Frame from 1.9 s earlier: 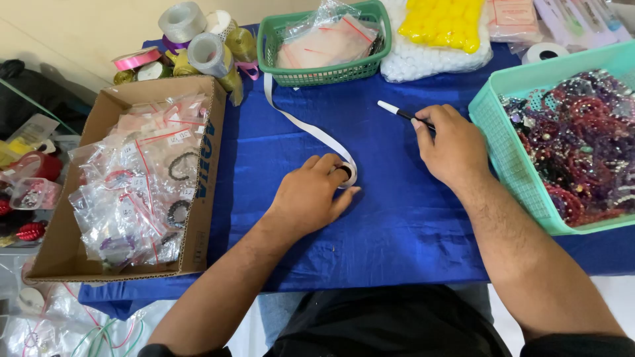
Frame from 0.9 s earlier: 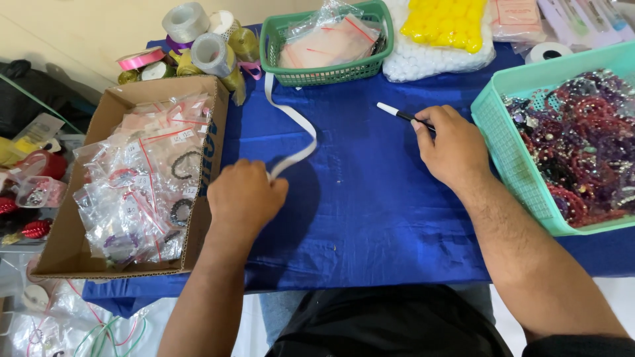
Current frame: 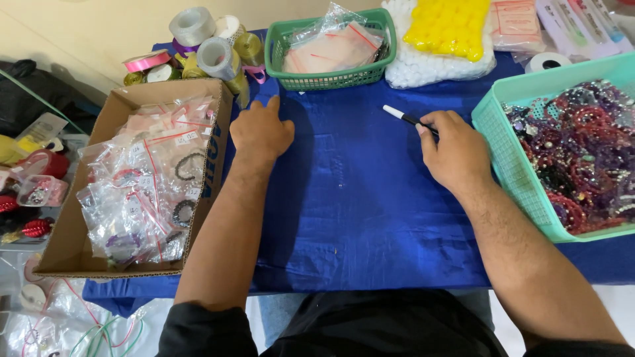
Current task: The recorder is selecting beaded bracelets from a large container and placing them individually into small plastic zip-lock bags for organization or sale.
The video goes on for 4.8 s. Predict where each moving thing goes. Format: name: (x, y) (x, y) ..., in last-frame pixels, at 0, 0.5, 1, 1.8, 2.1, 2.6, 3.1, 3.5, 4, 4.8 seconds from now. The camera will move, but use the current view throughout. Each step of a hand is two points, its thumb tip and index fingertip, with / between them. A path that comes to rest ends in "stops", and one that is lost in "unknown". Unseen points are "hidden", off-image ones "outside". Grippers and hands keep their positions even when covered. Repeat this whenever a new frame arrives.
white label tape roll: (284, 146) (275, 121) (268, 125) stops
black marker with white cap: (414, 121) (431, 118) (425, 112) (436, 124) stops
purple beaded bracelet: hidden hidden hidden hidden outside (521, 91) (386, 153) (371, 161) (352, 164) (367, 176)
left hand: (285, 122)/(273, 98) (283, 128)/(262, 91) (337, 152)/(327, 139) (352, 174)/(345, 164) (351, 174)/(343, 164) (362, 174)/(354, 151) (354, 169)/(361, 162) (353, 174)/(362, 163) (354, 170)/(354, 151) (357, 149)/(335, 149)
right hand: (422, 130)/(427, 122) (433, 123)/(444, 121) (427, 120)/(437, 112) (626, 154)/(610, 132) outside (580, 84)/(575, 82) (419, 120)/(420, 118) (379, 158)/(375, 129) (372, 167)/(363, 167) (376, 172)/(382, 162)

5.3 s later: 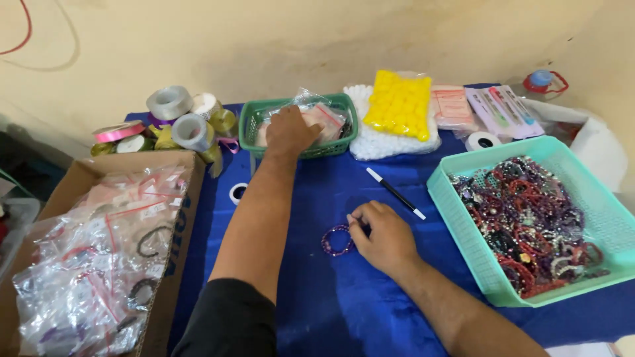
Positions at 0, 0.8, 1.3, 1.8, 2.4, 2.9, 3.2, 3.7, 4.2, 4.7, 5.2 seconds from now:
purple beaded bracelet: (337, 240) (337, 240) (337, 240) (337, 240) (339, 240) (340, 240) (345, 229) (340, 226) (330, 235) (324, 254) (326, 257)
small clear zip-lock bag: hidden (318, 106) (329, 230) (321, 238) (312, 254) (302, 243) (301, 244) (311, 249) (320, 252) (321, 253) (328, 246)
left hand: (322, 128)/(296, 112) (317, 114)/(311, 106) (333, 224)/(327, 229) (320, 238)/(325, 223) (322, 244)/(317, 218) (309, 231)/(302, 213) (310, 231)/(301, 213) (318, 237)/(315, 217) (323, 239)/(322, 222) (325, 237)/(324, 221) (317, 224)/(322, 222)
right hand: (350, 222)/(354, 219) (352, 219)/(358, 220) (352, 220)/(358, 210) (341, 233)/(339, 231) (340, 237)/(326, 227) (341, 255)/(342, 232) (347, 236)/(353, 225) (349, 229)/(348, 223) (354, 222)/(344, 208) (342, 235)/(336, 239) (349, 225)/(347, 225)

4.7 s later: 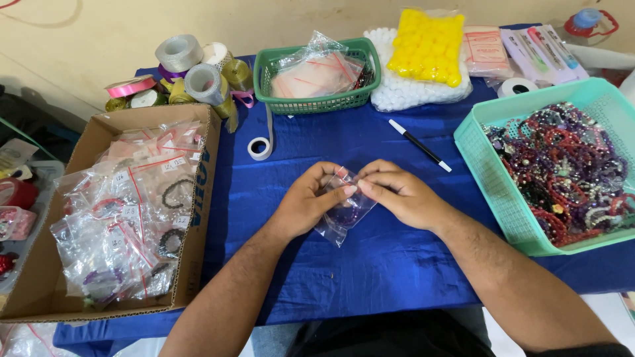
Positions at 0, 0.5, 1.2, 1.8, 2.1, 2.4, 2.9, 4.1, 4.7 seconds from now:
purple beaded bracelet: (346, 208) (348, 211) (350, 213) (351, 222) (355, 218) (357, 226) (355, 223) (322, 166) (316, 150)
small clear zip-lock bag: (344, 206) (351, 199) (353, 200) (354, 207) (358, 204) (360, 212) (358, 209) (324, 154) (316, 140)
left hand: (348, 190)/(346, 175) (340, 177)/(344, 176) (333, 174)/(338, 179) (341, 182)/(345, 182) (341, 180)/(348, 180) (344, 185)/(352, 186) (343, 182)/(349, 184) (327, 170)/(307, 146) (332, 174)/(313, 150)
right hand: (365, 188)/(359, 192) (372, 179)/(370, 179) (375, 174)/(375, 179) (366, 186)/(368, 188) (369, 181)/(370, 184) (362, 186)/(360, 190) (364, 184)/(365, 187) (333, 188)/(328, 155) (328, 157)/(327, 124)

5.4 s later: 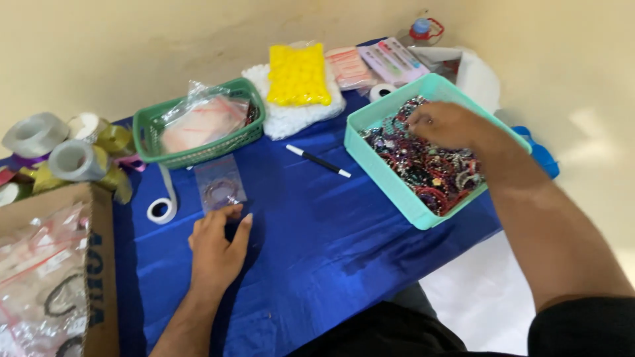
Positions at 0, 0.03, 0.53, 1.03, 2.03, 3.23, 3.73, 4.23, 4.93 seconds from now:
dark purple beaded bracelet: hidden hidden (415, 120) (318, 167) (230, 211) (246, 223) (242, 223) (243, 221) (256, 220)
left hand: (249, 219)/(240, 207) (250, 219)/(241, 208) (250, 221)/(243, 212) (260, 224)/(249, 206) (233, 211)/(231, 209) (237, 213)/(244, 213) (225, 212)/(234, 212) (227, 212)/(233, 216) (261, 224)/(259, 220)
right hand: (413, 127)/(411, 122) (413, 132)/(412, 129) (412, 122)/(420, 120) (327, 140)/(328, 140) (284, 252)/(280, 236) (277, 272)/(272, 251) (264, 247)/(258, 230) (263, 236)/(264, 227) (271, 210)/(266, 212)

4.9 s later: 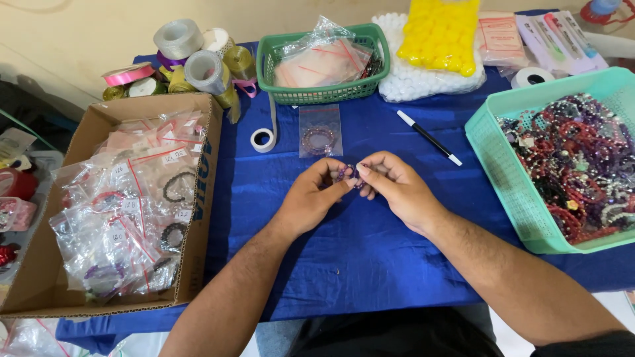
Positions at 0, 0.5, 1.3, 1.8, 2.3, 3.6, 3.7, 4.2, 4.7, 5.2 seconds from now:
dark purple beaded bracelet: (348, 176) (352, 175) (354, 181) (355, 190) (360, 185) (359, 182) (359, 182) hidden hidden hidden
small clear zip-lock bag: hidden hidden hidden hidden hidden (345, 83) (353, 140) (350, 199) (344, 201) (342, 200)
left hand: (351, 182)/(349, 177) (355, 184)/(354, 171) (345, 174)/(346, 163) (347, 183)/(348, 178) (337, 91)/(330, 89) (355, 83)/(340, 76) (363, 125)/(342, 113) (349, 181)/(340, 175) (352, 180)/(356, 168) (359, 197)/(359, 183)
right hand: (365, 170)/(358, 171) (367, 167)/(362, 175) (356, 184)/(352, 179) (356, 195)/(362, 175) (359, 201)/(359, 178) (374, 162)/(381, 147) (382, 151)/(389, 138) (371, 176)/(365, 170) (366, 202)/(366, 191) (374, 204)/(367, 182)

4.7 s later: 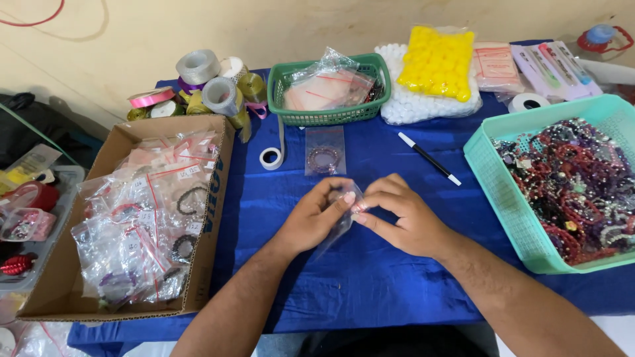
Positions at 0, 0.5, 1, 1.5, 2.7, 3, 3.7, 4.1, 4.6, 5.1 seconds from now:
dark purple beaded bracelet: hidden hidden (358, 209) (364, 191) (350, 199) (347, 219) (359, 222) (365, 231) (371, 244) (371, 245)
small clear zip-lock bag: (339, 218) (337, 218) (335, 208) (337, 207) (348, 199) (349, 197) (359, 201) (358, 208) (365, 223) (365, 222)
left hand: (348, 198)/(353, 187) (354, 215)/(356, 201) (353, 215)/(340, 174) (355, 221)/(339, 174) (361, 214)/(333, 158) (353, 204)/(346, 172) (363, 219)/(364, 198) (341, 184)/(348, 186) (349, 193)/(358, 193) (354, 195)/(357, 197)
right hand: (360, 220)/(360, 209) (367, 222)/(360, 201) (363, 215)/(364, 202) (370, 190)/(371, 184) (372, 192)/(363, 177) (375, 185)/(373, 160) (384, 173)/(380, 179) (377, 182)/(377, 187) (367, 195)/(368, 201) (365, 194)/(364, 199)

